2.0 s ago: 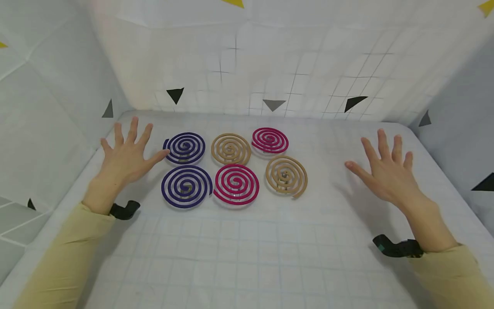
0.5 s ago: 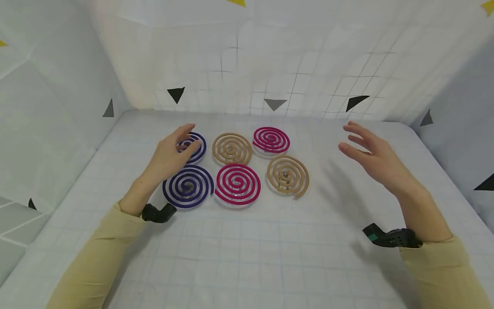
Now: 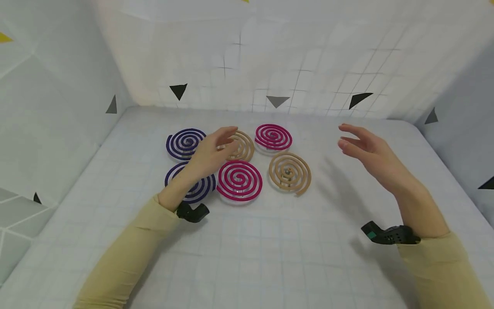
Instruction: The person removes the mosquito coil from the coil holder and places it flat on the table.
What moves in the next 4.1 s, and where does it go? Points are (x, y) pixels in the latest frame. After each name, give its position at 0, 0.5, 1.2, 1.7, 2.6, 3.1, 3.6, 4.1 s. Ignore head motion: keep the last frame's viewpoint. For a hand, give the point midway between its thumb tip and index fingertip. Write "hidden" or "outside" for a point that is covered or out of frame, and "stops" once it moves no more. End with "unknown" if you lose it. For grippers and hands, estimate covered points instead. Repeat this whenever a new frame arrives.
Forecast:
left hand: (242, 135) (263, 143) (273, 159) (274, 161) (276, 164) (276, 165) (276, 163) (278, 161)
right hand: (345, 135) (337, 140) (320, 153) (319, 155) (315, 160) (316, 159) (317, 157) (321, 154)

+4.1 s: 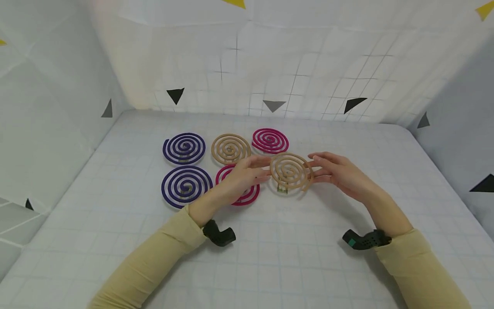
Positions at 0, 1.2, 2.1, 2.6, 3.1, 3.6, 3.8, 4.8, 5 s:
tan spiral mosquito coil: (291, 171) (323, 119) (325, 115) (319, 128) (318, 135) (317, 142) stops
left hand: (275, 164) (301, 113) (300, 110) (300, 121) (303, 129) (303, 138) (305, 138) (309, 145) (310, 146)
right hand: (317, 157) (354, 110) (354, 112) (344, 126) (341, 131) (341, 139) stops

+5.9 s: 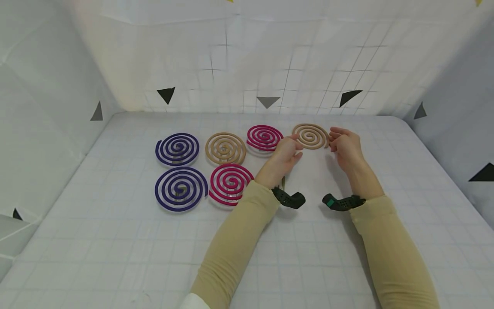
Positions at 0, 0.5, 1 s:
left hand: (306, 142) (306, 140) (283, 114)
right hand: (338, 136) (338, 135) (332, 100)

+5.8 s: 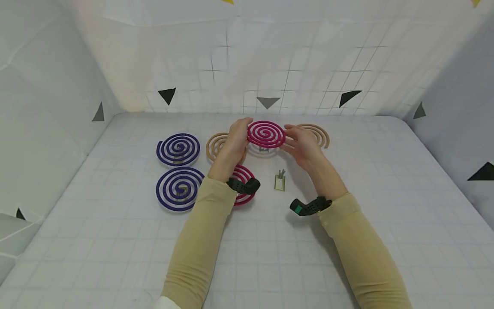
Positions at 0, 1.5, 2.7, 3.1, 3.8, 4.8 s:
pink spiral mosquito coil: (266, 134) (292, 126) (316, 137) (317, 141) (317, 147) (322, 159)
left hand: (256, 119) (283, 112) (302, 127) (303, 130) (304, 142) (312, 154)
right hand: (292, 127) (320, 119) (345, 126) (346, 129) (345, 136) (348, 144)

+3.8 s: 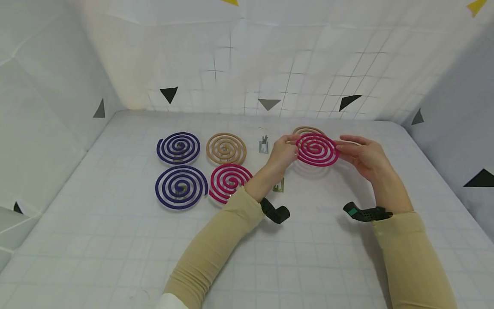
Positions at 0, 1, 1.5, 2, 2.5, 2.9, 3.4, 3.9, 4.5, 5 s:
pink spiral mosquito coil: (316, 149) (321, 161) (322, 163) (322, 166) (321, 167) (321, 167) (319, 165) (318, 163) stops
left hand: (304, 144) (311, 156) stops
right hand: (345, 139) (347, 147) (347, 150) (346, 150) (347, 151) (347, 152) (346, 150) (343, 148) stops

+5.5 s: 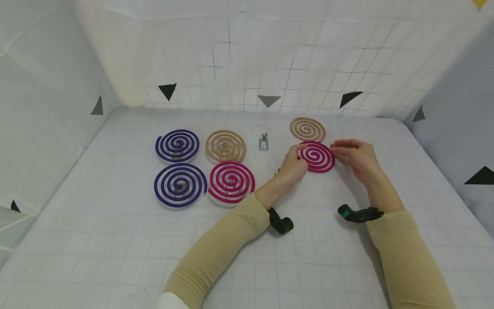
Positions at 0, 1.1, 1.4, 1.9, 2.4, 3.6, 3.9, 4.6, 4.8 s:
left hand: (311, 155) (304, 139) (279, 143) (222, 146) (208, 144) (217, 162) (219, 164) (220, 168) (220, 168)
right hand: (339, 143) (339, 129) (327, 120) (296, 125) (292, 131) (260, 163) (259, 170) (257, 175) (257, 176)

